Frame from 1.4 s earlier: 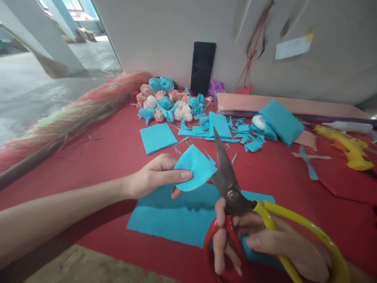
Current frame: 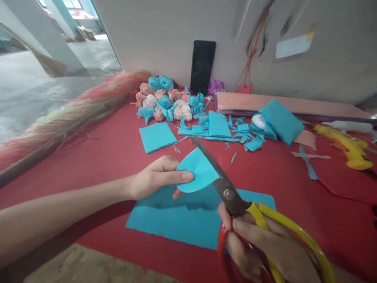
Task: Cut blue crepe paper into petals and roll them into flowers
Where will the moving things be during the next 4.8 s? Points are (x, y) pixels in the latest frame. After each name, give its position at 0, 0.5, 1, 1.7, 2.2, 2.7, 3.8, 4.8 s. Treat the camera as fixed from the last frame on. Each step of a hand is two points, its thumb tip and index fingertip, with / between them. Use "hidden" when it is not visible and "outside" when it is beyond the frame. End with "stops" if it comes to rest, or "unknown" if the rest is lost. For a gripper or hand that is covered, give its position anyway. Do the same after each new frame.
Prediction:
scissors with red and yellow handles: (242, 207) (256, 187) (269, 171) (320, 182) stops
stack of blue paper petals: (197, 171) (200, 169) (210, 192) (248, 208) (263, 220) (275, 232) (270, 231) (264, 236)
left hand: (196, 178)/(174, 201) (202, 180)/(187, 194) (210, 210)/(208, 209) (241, 208)/(265, 211) (267, 225)/(294, 214) unknown

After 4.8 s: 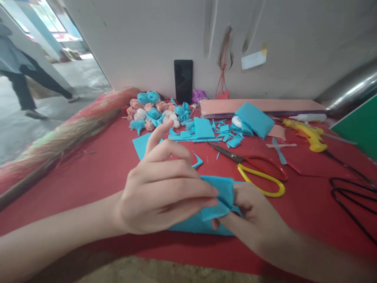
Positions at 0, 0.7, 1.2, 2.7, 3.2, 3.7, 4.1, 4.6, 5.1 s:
stack of blue paper petals: (218, 197) (219, 200) (220, 202) (223, 199) (226, 197) (225, 195) (224, 197) (215, 190) (216, 185)
left hand: (216, 194)/(212, 197) (211, 192)/(218, 188) (209, 193)/(215, 192) (198, 190)/(213, 205) (204, 195)/(212, 209) unknown
right hand: (211, 209)/(227, 229) (216, 208)/(223, 224) (217, 204)/(226, 225) (213, 208)/(228, 222) (223, 201)/(229, 218) (224, 199)/(228, 215) (222, 200)/(221, 212) (214, 204)/(234, 222) (224, 173)/(235, 195)

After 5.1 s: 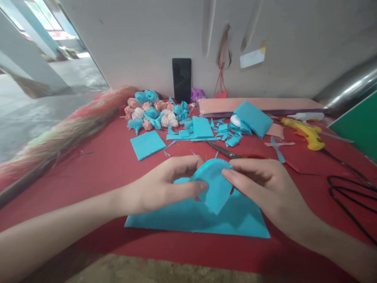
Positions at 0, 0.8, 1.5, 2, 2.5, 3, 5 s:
stack of blue paper petals: (214, 185) (209, 168) (211, 218) (215, 213) (223, 216) (191, 167) (171, 176)
large blue crepe paper sheet: (196, 211) (196, 211) (186, 213) (190, 215) (192, 219) (188, 220) (181, 212)
left hand: (209, 184)/(202, 188) (171, 172)/(172, 175) (147, 194)/(148, 194) (149, 198)/(170, 194) (144, 198)/(165, 188) (149, 195)/(166, 194) (163, 218)/(174, 207)
right hand: (223, 172)/(233, 194) (218, 163)/(217, 165) (212, 199)/(207, 207) (214, 196)/(214, 203) (221, 199)/(222, 206) (200, 161)/(197, 161) unknown

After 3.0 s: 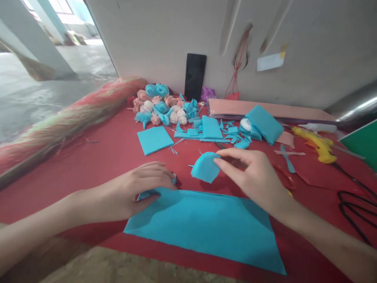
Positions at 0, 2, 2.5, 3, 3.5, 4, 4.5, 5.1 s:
stack of blue paper petals: (206, 167) (181, 175) (181, 175) (181, 175) hidden hidden hidden hidden
large blue crepe paper sheet: (203, 225) (195, 216) stops
folded blue paper rectangle: (211, 127) (211, 127) (211, 127) (210, 122) (216, 136) (223, 175) (222, 180) (221, 198)
left hand: (160, 193)/(177, 194) (172, 219)/(183, 207) unknown

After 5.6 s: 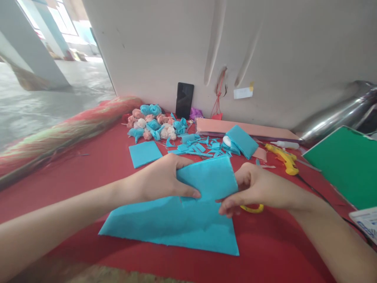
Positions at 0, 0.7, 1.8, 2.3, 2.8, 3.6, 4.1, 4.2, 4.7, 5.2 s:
folded blue paper rectangle: (207, 180) (215, 155) (219, 173) (214, 198) (211, 197) (207, 202) (214, 225) (214, 222) (218, 188) (222, 179)
left hand: (206, 197)/(202, 188) (207, 176)/(196, 185) (200, 170)/(219, 170) (188, 191)/(222, 201) (185, 198)/(217, 212) (199, 195)/(201, 210) (208, 203)/(207, 230) (207, 204)/(208, 229) (203, 192)/(213, 200) (199, 183)/(174, 211)
right hand: (223, 206)/(223, 209) (215, 174)/(211, 189) (232, 176)/(228, 169) (243, 186)/(239, 202) (239, 188)/(238, 207) (221, 202)/(234, 216) (228, 223)/(250, 244) (236, 221)/(260, 241) (219, 181)/(219, 186) (225, 170)/(230, 170)

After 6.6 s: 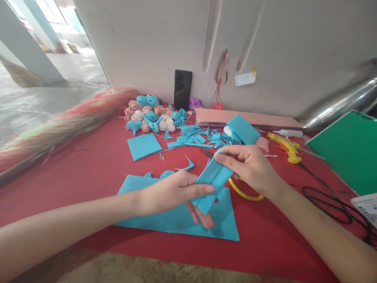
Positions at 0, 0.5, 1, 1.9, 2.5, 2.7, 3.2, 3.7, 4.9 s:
folded blue paper rectangle: (213, 182) (218, 173) (215, 186) (210, 169) (208, 176) (208, 173) (211, 172) (205, 195) (206, 187)
left hand: (220, 188)/(216, 214) (213, 194)/(196, 228) (209, 195)/(216, 197) (195, 167)/(212, 153) (202, 163)/(195, 169) (200, 163)/(201, 144) (201, 171)/(217, 167) (189, 149)/(204, 133) (211, 187)/(210, 214)
right hand: (213, 158)/(217, 170) (222, 151)/(221, 159) (212, 164)/(213, 166) (200, 180)/(201, 183) (199, 178)/(201, 184) (199, 176)/(207, 188) (200, 175)/(200, 178) (197, 203)/(212, 203) (205, 166)/(221, 179)

